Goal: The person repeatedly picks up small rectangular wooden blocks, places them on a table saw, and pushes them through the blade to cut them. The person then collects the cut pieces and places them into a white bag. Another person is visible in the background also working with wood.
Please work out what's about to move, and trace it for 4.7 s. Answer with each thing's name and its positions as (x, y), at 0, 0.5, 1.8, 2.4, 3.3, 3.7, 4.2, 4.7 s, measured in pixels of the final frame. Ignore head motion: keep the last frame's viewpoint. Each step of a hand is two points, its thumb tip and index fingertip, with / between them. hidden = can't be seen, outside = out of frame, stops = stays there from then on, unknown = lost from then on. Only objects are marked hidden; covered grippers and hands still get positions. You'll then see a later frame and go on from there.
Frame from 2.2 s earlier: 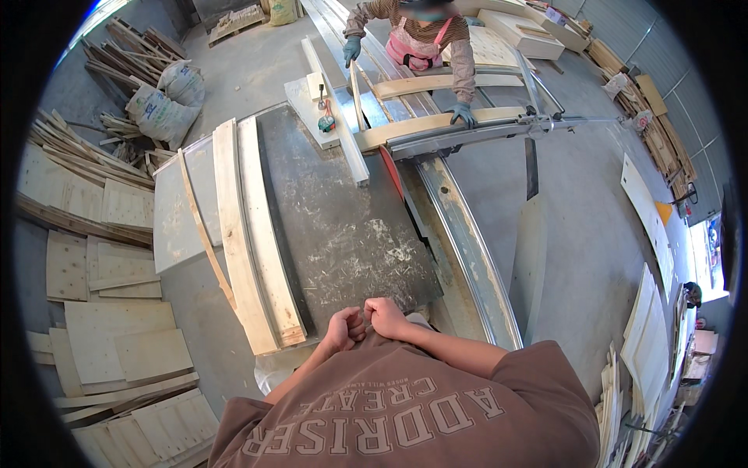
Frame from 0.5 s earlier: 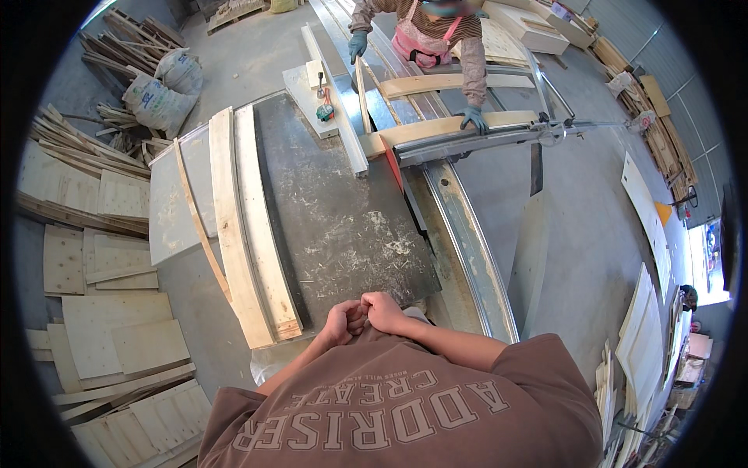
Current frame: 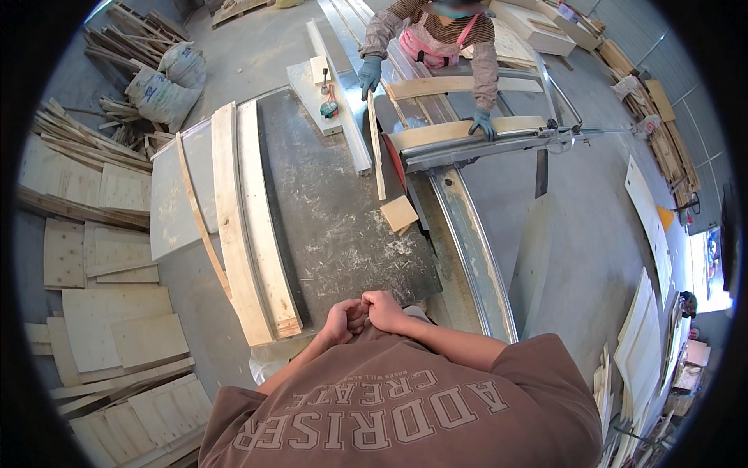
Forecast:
small square wooden block: (399, 213) (400, 214) (350, 302) (347, 298) (349, 296) (350, 296) (351, 296) (354, 291)
left hand: (359, 300)/(349, 312) (346, 313)/(334, 328) (346, 300)/(359, 298) (340, 294)/(332, 284) (348, 307)/(346, 286) (349, 309)/(346, 286) (350, 313)/(345, 281) (351, 316)/(344, 282)
right hand: (370, 305)/(366, 308) (394, 235)/(416, 217) (354, 324)/(356, 282) (354, 299)/(362, 296) (368, 293)/(359, 278) (367, 294)/(357, 280) (363, 295)/(359, 281) (386, 220)/(417, 213)

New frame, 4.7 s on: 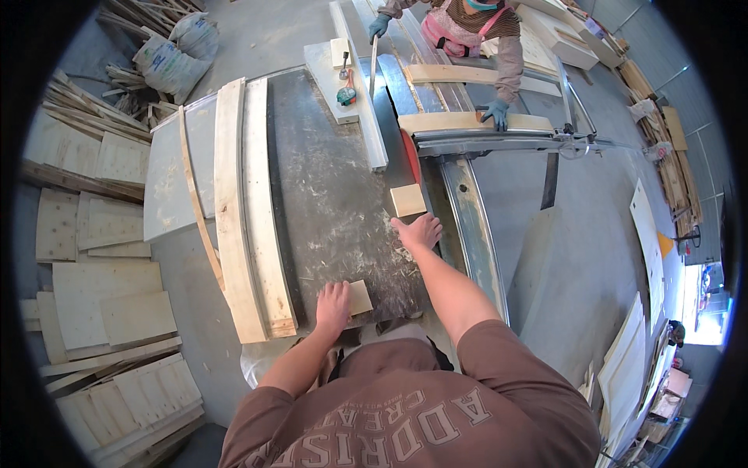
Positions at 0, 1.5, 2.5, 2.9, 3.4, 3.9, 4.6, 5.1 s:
small square wooden block: (408, 200) (348, 299) stops
small square wooden block: hidden hidden hidden hidden (394, 141) (394, 141) (408, 205) (383, 225)
left hand: (348, 318)/(345, 283) (352, 315)/(322, 287) (348, 311)/(344, 288) (349, 315)/(344, 289) (347, 311)/(344, 290) (349, 309)/(330, 281) (344, 314)/(336, 313) (335, 318)/(321, 308)
right hand: (395, 223)/(428, 219) (366, 308)/(358, 277) (372, 297)/(360, 279) (372, 302)/(360, 280) (371, 300)/(360, 280) (365, 305)/(369, 279) (396, 224)/(428, 215) (385, 250)/(404, 225)

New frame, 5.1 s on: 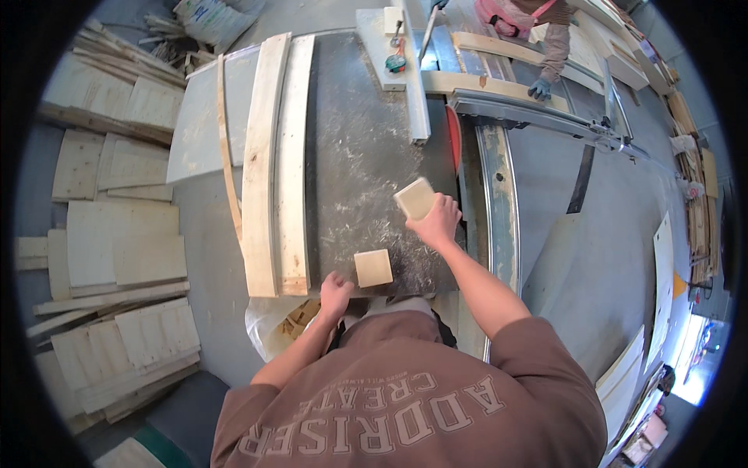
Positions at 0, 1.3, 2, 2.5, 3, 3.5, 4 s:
small square wooden block: (415, 198) (373, 270) (373, 268) (373, 267) (371, 268) (371, 268) hidden
small square wooden block: hidden hidden (438, 112) (438, 112) (445, 182) (409, 203) (367, 272)
left hand: (349, 284)/(337, 272) (371, 286)/(354, 243) (361, 277)/(362, 254) (360, 276)/(361, 254) (366, 284)/(337, 244) (356, 289)/(331, 261) (371, 286)/(362, 264)
right hand: (412, 223)/(435, 201) (382, 285)/(385, 238) (392, 273)/(380, 251) (390, 275)/(380, 251) (425, 200)/(460, 198) (407, 225)/(430, 202) (389, 281)/(379, 249)

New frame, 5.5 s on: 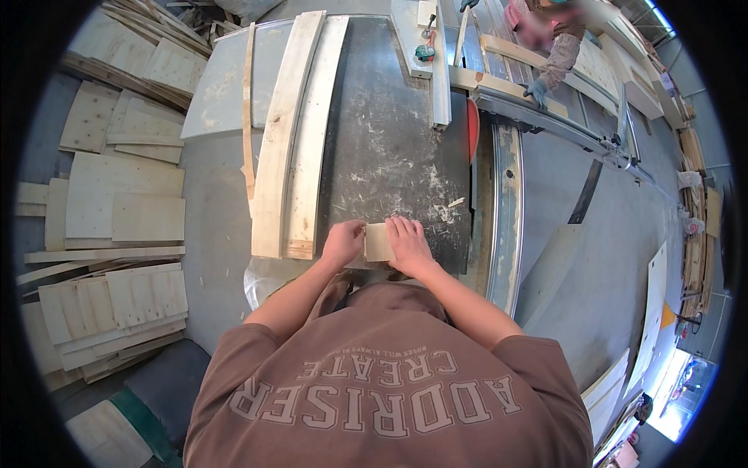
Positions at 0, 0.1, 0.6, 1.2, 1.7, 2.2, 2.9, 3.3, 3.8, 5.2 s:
small square wooden block: hidden hidden hidden (465, 148) (465, 148) (465, 148) (458, 155) (442, 182) (440, 181) (379, 240)
left hand: (361, 233)/(362, 223) (359, 228)/(360, 223) (376, 260)/(377, 218) (373, 258)/(374, 227) (371, 260)/(373, 228) (370, 263)/(373, 227) (371, 265)/(374, 228) (372, 265)/(375, 225) (381, 266)/(362, 220) (365, 261)/(369, 251)
right hand: (392, 259)/(389, 220) (393, 259)/(389, 221) (393, 249)/(388, 224) (393, 249)/(387, 224) (392, 250)/(387, 223) (410, 204)/(433, 193) (442, 175)/(473, 180) (429, 205)/(465, 198) (426, 199)/(454, 189) (380, 262)/(393, 214)

